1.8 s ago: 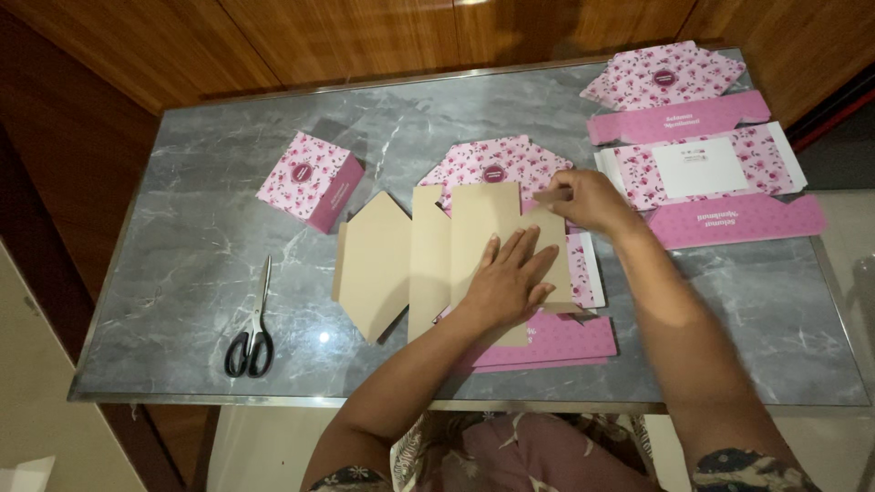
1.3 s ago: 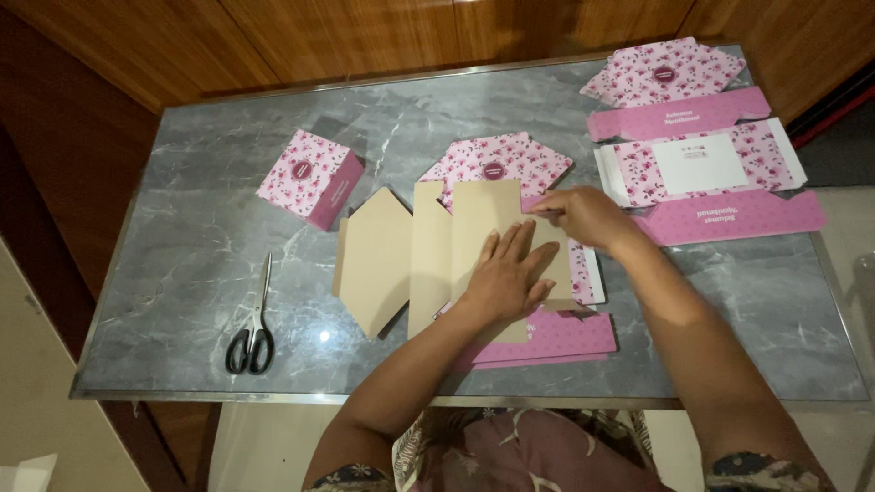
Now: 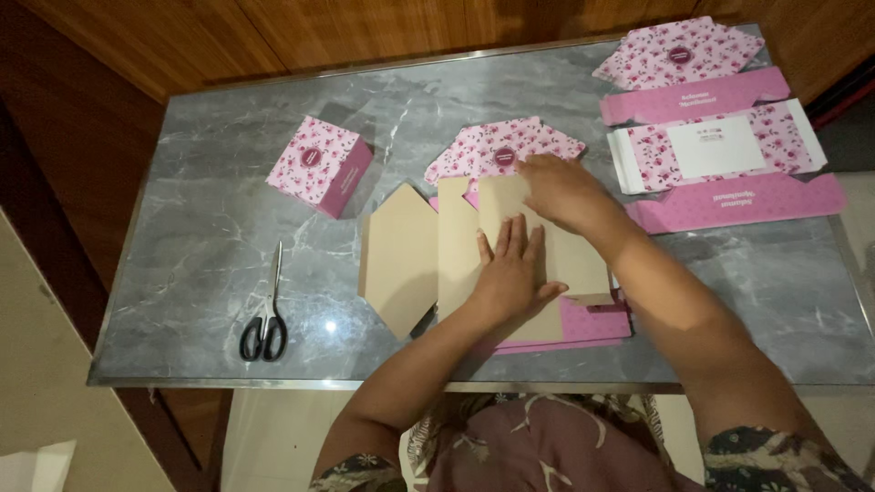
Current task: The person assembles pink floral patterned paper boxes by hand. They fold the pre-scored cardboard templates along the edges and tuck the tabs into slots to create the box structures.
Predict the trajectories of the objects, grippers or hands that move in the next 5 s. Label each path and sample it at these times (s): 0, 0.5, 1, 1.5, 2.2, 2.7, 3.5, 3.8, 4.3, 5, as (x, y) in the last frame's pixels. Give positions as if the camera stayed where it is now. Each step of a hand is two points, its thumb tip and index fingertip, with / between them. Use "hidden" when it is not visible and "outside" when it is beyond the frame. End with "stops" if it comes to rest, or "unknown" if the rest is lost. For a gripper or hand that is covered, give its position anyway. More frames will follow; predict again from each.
pink floral cardboard box template with brown inside: (485, 260) (487, 259) (487, 258) (487, 260) (487, 260) (507, 263) (530, 265) stops
left hand: (563, 291)/(536, 226) (563, 293)/(531, 224) (562, 292)/(530, 223) (552, 284)/(528, 236) (522, 315)/(532, 277) (505, 279)/(493, 230) (539, 285)/(524, 235) (539, 284)/(524, 237) (538, 283)/(521, 238) (533, 283)/(519, 254)
right hand: (530, 196)/(518, 165) (535, 185)/(524, 168) (524, 203)/(520, 197) (540, 256)/(513, 214) (511, 248)/(482, 214) (543, 165)/(520, 150) (505, 197)/(490, 182) (503, 196)/(488, 179) (500, 199)/(500, 192) (510, 250)/(498, 234)

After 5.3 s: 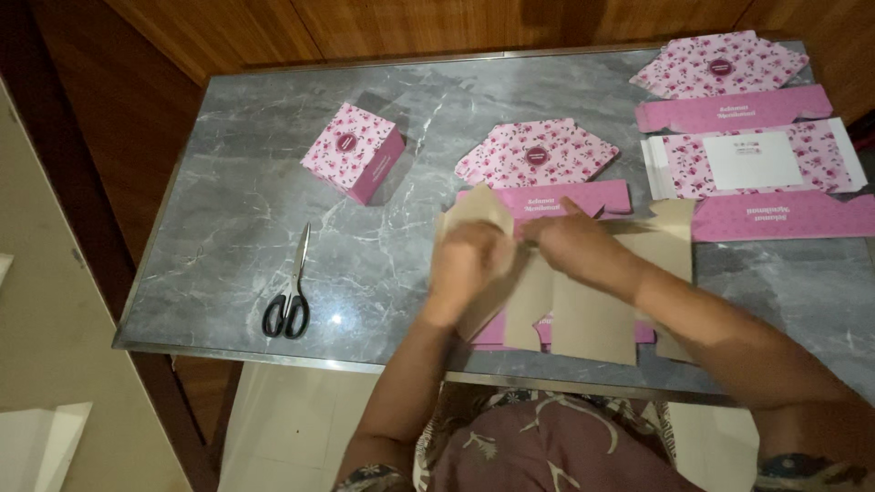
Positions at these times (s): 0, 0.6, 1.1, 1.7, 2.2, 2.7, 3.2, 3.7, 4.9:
pink floral cardboard box template with brown inside: (562, 276) (588, 285) (601, 294) (604, 295) (602, 294) (587, 259) (569, 208) stops
left hand: (499, 243)/(496, 241) (479, 227)/(471, 206) (496, 240)/(502, 229) (513, 271)/(509, 244) (497, 261)/(499, 253) (498, 245)/(483, 207) (563, 314)/(561, 241) (562, 314)/(568, 242) (548, 299)/(554, 275)
right hand: (541, 242)/(529, 240) (535, 214)/(505, 173) (536, 215)/(526, 200) (532, 231)/(514, 225) (534, 269)/(514, 237) (610, 252)/(582, 208) (606, 314)/(593, 277) (593, 299)/(579, 281) (577, 273)/(572, 262)

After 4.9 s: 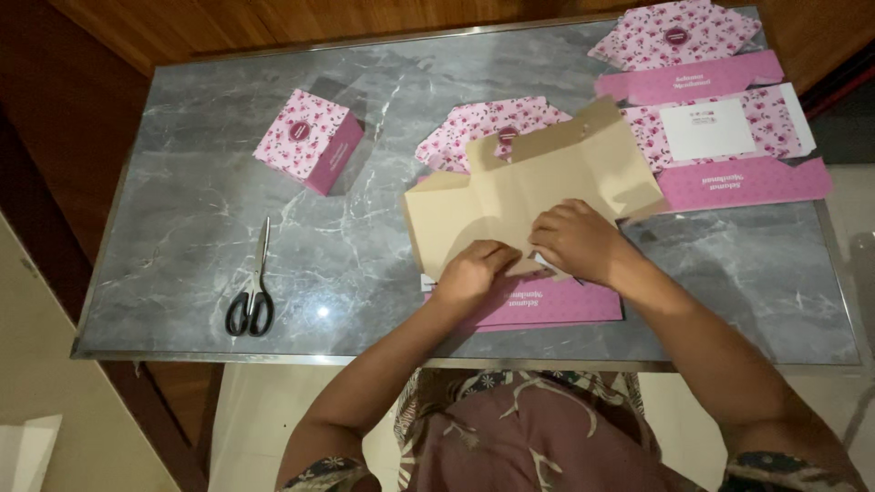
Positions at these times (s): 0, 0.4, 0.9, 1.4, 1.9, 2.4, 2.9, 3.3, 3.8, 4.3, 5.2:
pink floral cardboard box template with brown inside: (530, 191) (526, 189) (526, 189) (530, 184) (507, 198) (503, 207) (495, 215) (493, 205) (492, 207) (486, 206) (491, 194)
left hand: (512, 279)/(517, 255) (508, 269)/(512, 246) (503, 244)/(497, 198) (513, 255)/(520, 228) (495, 252)/(505, 243) (532, 282)/(534, 248) (511, 295)/(518, 260) (511, 252)/(502, 212) (533, 291)/(530, 238) (544, 293)/(537, 239) (466, 295)/(487, 272)
right hand: (541, 251)/(535, 241) (536, 248)/(533, 242) (531, 237)/(539, 231) (585, 251)/(567, 231) (578, 278)/(555, 250) (563, 276)/(550, 261) (580, 272)/(556, 245) (546, 240)/(548, 220) (540, 233)/(532, 192) (606, 227)/(610, 178) (564, 242)/(549, 211)

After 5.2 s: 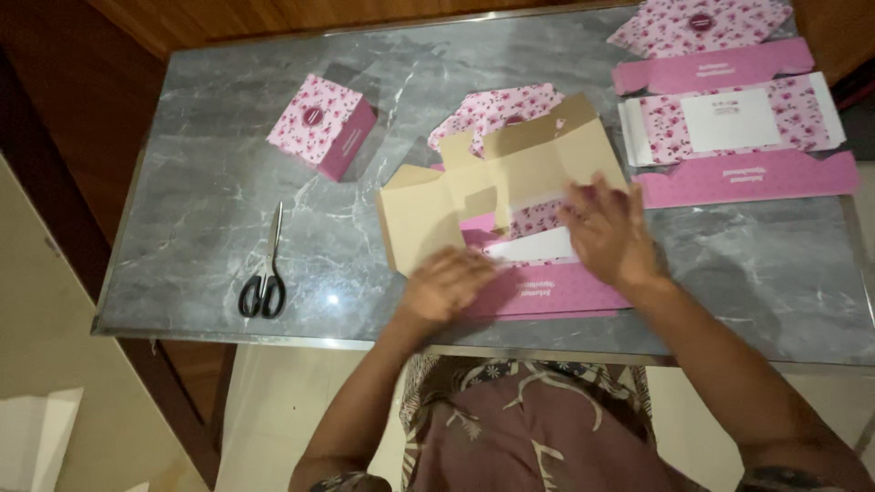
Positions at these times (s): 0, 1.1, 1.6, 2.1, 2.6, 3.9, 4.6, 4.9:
pink floral cardboard box template with brown inside: (503, 186) (582, 162) (584, 163) (584, 167) (589, 161) (524, 153) (501, 159) (493, 167)
left hand: (475, 287)/(497, 265) (482, 254)/(488, 237) (487, 241)/(486, 232) (482, 225)/(481, 206) (487, 222)/(476, 190) (523, 198)/(525, 179) (518, 196)/(524, 175) (520, 204)/(528, 183)
right hand: (576, 237)/(562, 205) (534, 243)/(526, 232) (522, 241)/(524, 231) (514, 226)/(527, 212) (517, 223)/(528, 205) (614, 223)/(617, 212) (565, 197)/(569, 192) (562, 208)/(565, 201)

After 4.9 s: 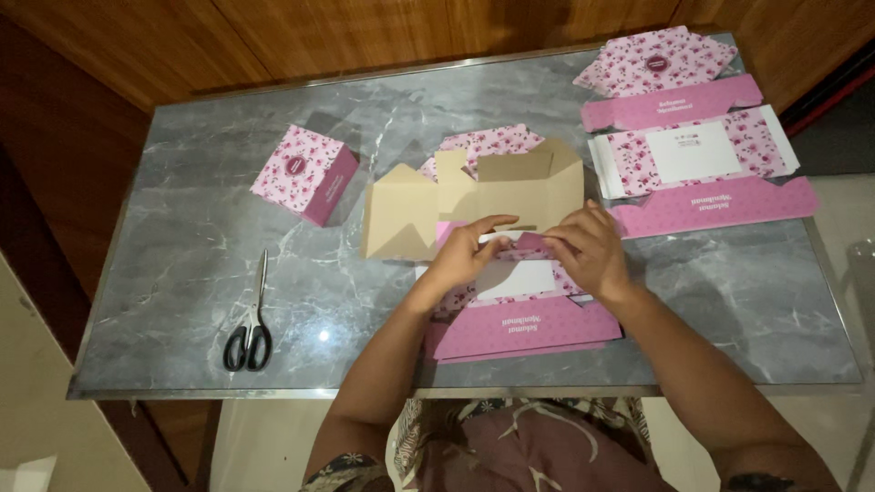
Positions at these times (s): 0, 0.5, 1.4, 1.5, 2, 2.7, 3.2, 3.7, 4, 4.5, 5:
pink floral cardboard box template with brown inside: (479, 205) (476, 202) (475, 203) (475, 206) (497, 208) (477, 233) (475, 223) (477, 230) (480, 233) (481, 242) (490, 221)
left hand: (507, 239)/(513, 218) (509, 242)/(509, 230) (521, 257)/(524, 245) (514, 264)/(517, 256) (510, 267)/(515, 260) (497, 235)/(508, 238) (490, 223)/(503, 222) (505, 236)/(515, 239) (504, 237)/(516, 248) (523, 255)/(530, 249) (539, 259)/(536, 247)
right hand: (548, 242)/(550, 235) (543, 246)/(546, 239) (535, 259)/(540, 244) (542, 254)/(547, 240) (588, 210)/(587, 198) (553, 264)/(550, 260) (555, 270)/(555, 265) (552, 265)/(547, 260) (548, 265)/(543, 257) (551, 264)/(546, 255) (543, 267)/(578, 217)

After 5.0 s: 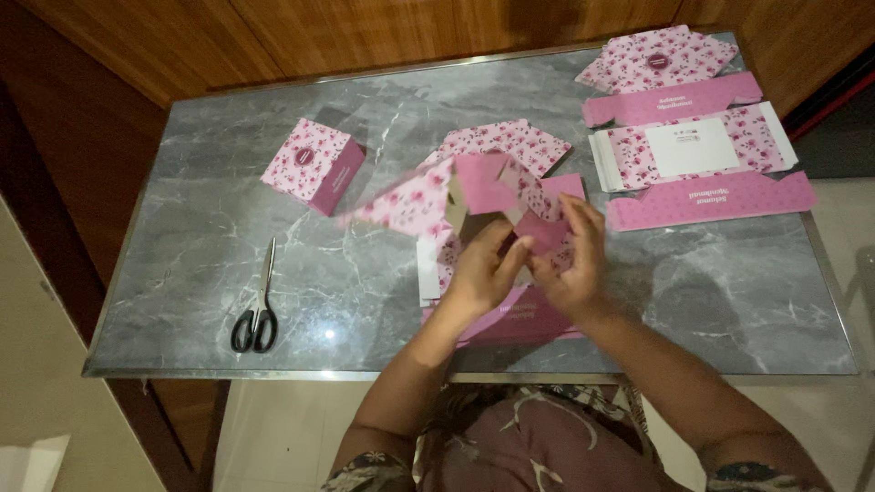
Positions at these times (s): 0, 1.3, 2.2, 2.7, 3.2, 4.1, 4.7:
pink floral cardboard box template with brown inside: (481, 205) (528, 174) (498, 172) (498, 174) (494, 174) stops
left hand: (528, 243)/(526, 231) (476, 226)/(470, 223) (481, 229)/(478, 224) (484, 230)/(482, 225) (491, 229)/(488, 226) (495, 229)/(495, 221) (500, 229)/(501, 221)
right hand: (533, 250)/(567, 201) (555, 218)/(553, 213) (518, 228)/(514, 222) (522, 230)/(516, 224) (524, 235)/(518, 229) (525, 223)/(520, 214) (525, 222)/(524, 213)

